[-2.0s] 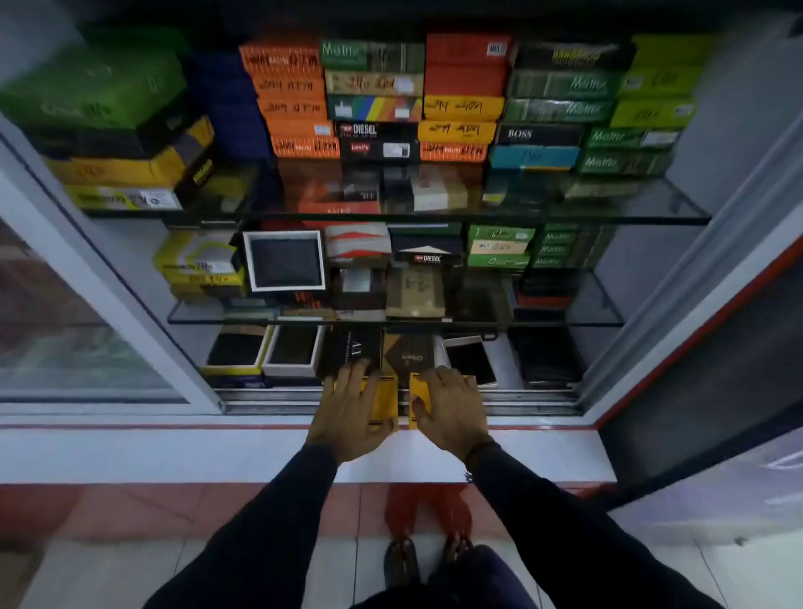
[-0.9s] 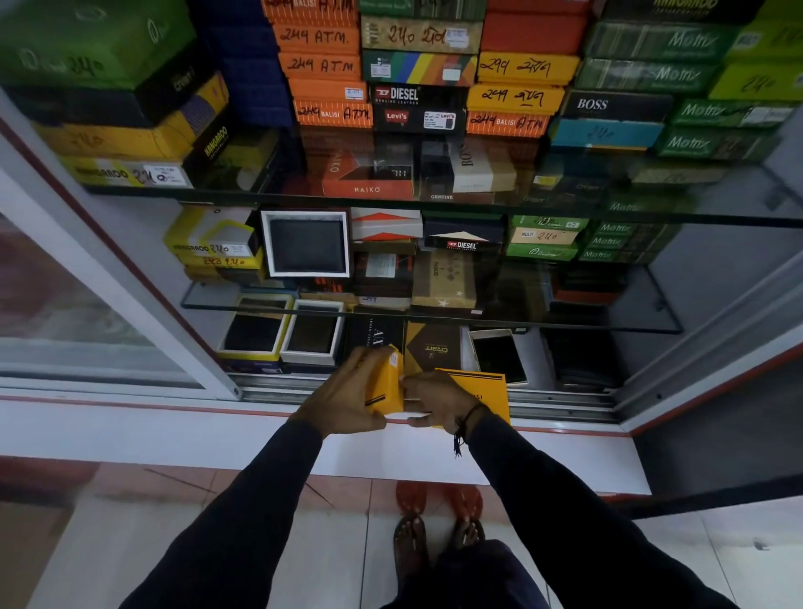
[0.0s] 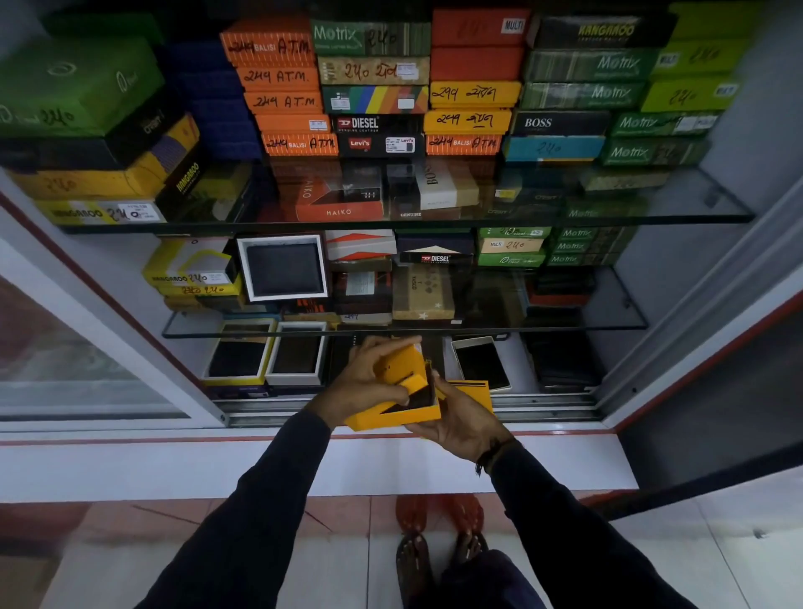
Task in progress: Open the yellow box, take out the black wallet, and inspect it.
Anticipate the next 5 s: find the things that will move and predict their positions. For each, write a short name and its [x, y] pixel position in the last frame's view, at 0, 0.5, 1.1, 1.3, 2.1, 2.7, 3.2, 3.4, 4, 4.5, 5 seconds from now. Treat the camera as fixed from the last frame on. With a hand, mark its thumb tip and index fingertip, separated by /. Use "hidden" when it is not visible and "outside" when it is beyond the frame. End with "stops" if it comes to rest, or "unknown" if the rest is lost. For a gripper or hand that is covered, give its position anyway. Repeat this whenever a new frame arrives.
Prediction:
yellow wallet box: [398, 396] [413, 385] [412, 404] [411, 402] [412, 403] [377, 440] [364, 468] [373, 467] stops
black wallet: [415, 397] hidden hidden hidden [417, 399] [374, 438] [362, 466] [371, 465] [371, 450] [401, 405] [399, 400]
left hand: [409, 399]/[417, 335] [433, 407]/[420, 386] [439, 429]/[430, 415] [434, 429]/[417, 404] [354, 427]/[361, 414] [333, 451]/[344, 454] [326, 483]/[328, 486] [343, 475]/[338, 471] [332, 470]/[330, 453] [380, 430]/[369, 385] [393, 425]/[374, 390]
right hand: [432, 373]/[410, 382] [443, 373]/[429, 368] [445, 393]/[436, 384] [442, 392]/[434, 383] [454, 387]/[449, 379] [403, 432]/[411, 415] [389, 460]/[393, 456] [389, 463]/[396, 451] [385, 439]/[399, 430] [423, 395]/[421, 393] [419, 398]/[410, 409]

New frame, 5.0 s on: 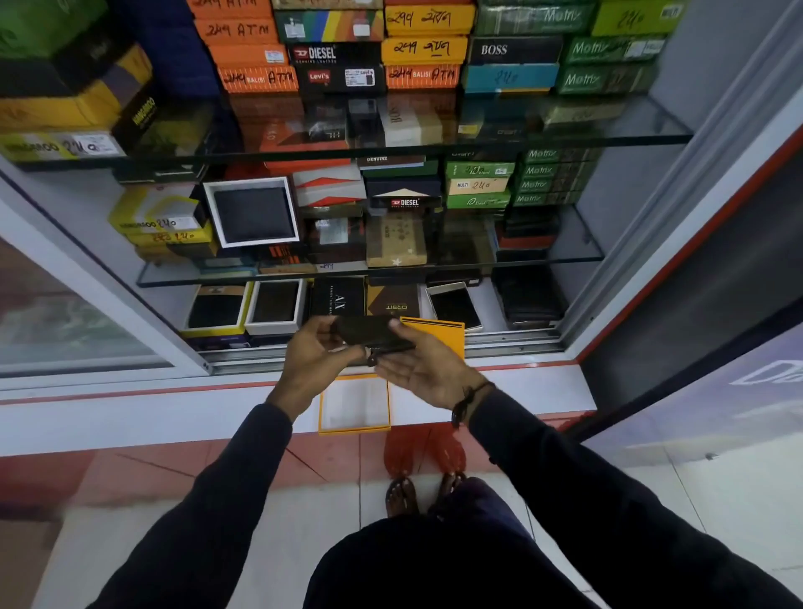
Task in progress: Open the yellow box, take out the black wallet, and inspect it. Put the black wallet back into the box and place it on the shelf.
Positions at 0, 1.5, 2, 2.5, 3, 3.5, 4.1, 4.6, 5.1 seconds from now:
yellow wallet box: [355, 403] [355, 403] [355, 403] [355, 403] [355, 403] [355, 403] [339, 402] [352, 267] [374, 209]
black wallet: [371, 333] [342, 354] [358, 332] [358, 326] [366, 347] [354, 400] [341, 401] [354, 267] [375, 211]
left hand: [366, 354]/[348, 325] [314, 366]/[330, 342] [354, 362]/[330, 336] [343, 347]/[321, 317] [346, 370]/[343, 354] [336, 404]/[332, 402] [322, 398]/[311, 390] [330, 262]/[305, 244] [351, 204]/[342, 200]
right hand: [390, 328]/[383, 341] [384, 331]/[379, 332] [376, 360]/[378, 356] [383, 322]/[394, 322] [399, 353]/[393, 337] [372, 405]/[383, 400] [353, 392]/[368, 390] [377, 265]/[396, 258] [392, 208]/[404, 199]

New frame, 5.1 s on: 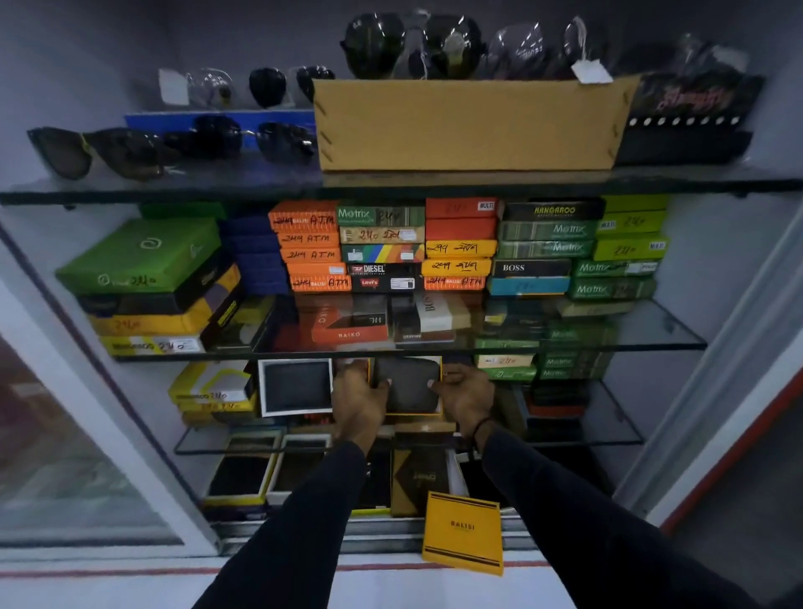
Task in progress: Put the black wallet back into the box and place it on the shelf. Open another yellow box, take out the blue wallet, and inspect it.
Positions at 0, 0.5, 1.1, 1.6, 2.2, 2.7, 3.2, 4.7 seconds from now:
yellow wallet box: [463, 532] [463, 532] [464, 532] [465, 526] [467, 520] [460, 521] [430, 537] outside
blue wallet: hidden hidden hidden hidden [482, 526] [463, 521] [429, 530] [421, 600]
left hand: [388, 380]/[379, 375] [384, 386]/[372, 376] [449, 536]/[430, 513] [509, 566]/[449, 511] [478, 530]/[449, 506] [442, 515]/[437, 519] [389, 561]/[396, 559] outside
right hand: [425, 384]/[437, 375] [429, 393]/[440, 376] [506, 529]/[514, 535] [511, 537]/[498, 543] [489, 544]/[488, 542] [482, 530]/[480, 530] [464, 549]/[464, 550] [423, 603]/[448, 590]

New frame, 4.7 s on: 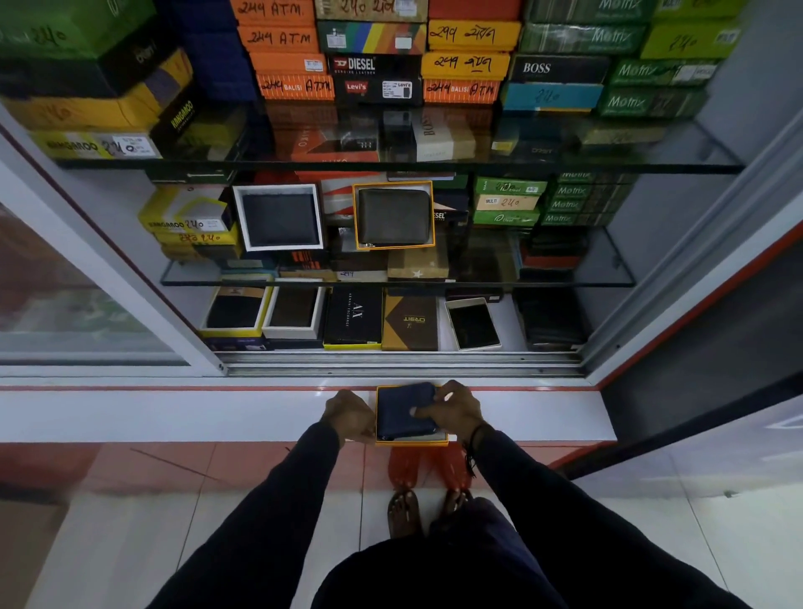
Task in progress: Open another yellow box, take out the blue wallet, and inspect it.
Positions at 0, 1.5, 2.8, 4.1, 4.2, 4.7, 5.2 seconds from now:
yellow wallet box: [412, 416] [412, 417] [412, 417] [412, 417] [412, 417] [406, 417] [424, 390]
blue wallet: [406, 409] [383, 330] [381, 355] [412, 405] [411, 409] [404, 416] [422, 389]
left hand: [376, 428]/[367, 425] [343, 323]/[344, 326] [350, 366]/[356, 350] [389, 410]/[388, 400] [389, 406]/[387, 398] [379, 405]/[372, 410] [400, 385]/[395, 383]
right hand: [408, 411]/[430, 403] [429, 339]/[423, 340] [431, 358]/[428, 356] [439, 408]/[444, 411] [435, 410]/[444, 417] [424, 420]/[441, 422] [438, 388]/[458, 391]

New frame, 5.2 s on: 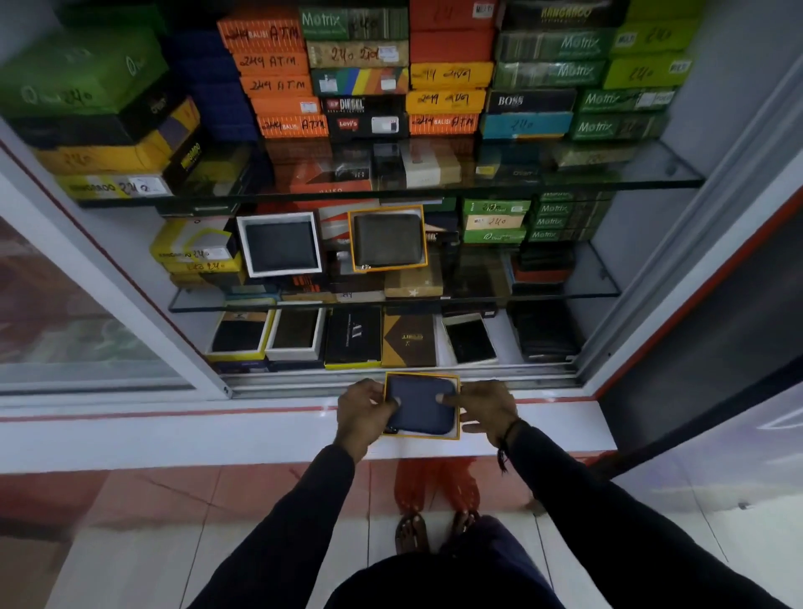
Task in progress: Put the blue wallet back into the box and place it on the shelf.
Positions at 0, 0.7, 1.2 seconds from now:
yellow wallet box: [422, 404] [495, 236] [491, 229]
blue wallet: [420, 404] [493, 240] [490, 233]
left hand: [399, 401]/[394, 399] [470, 239]/[462, 237] [465, 232]/[453, 230]
right hand: [435, 402]/[456, 405] [509, 238]/[520, 241] [512, 228]/[525, 236]

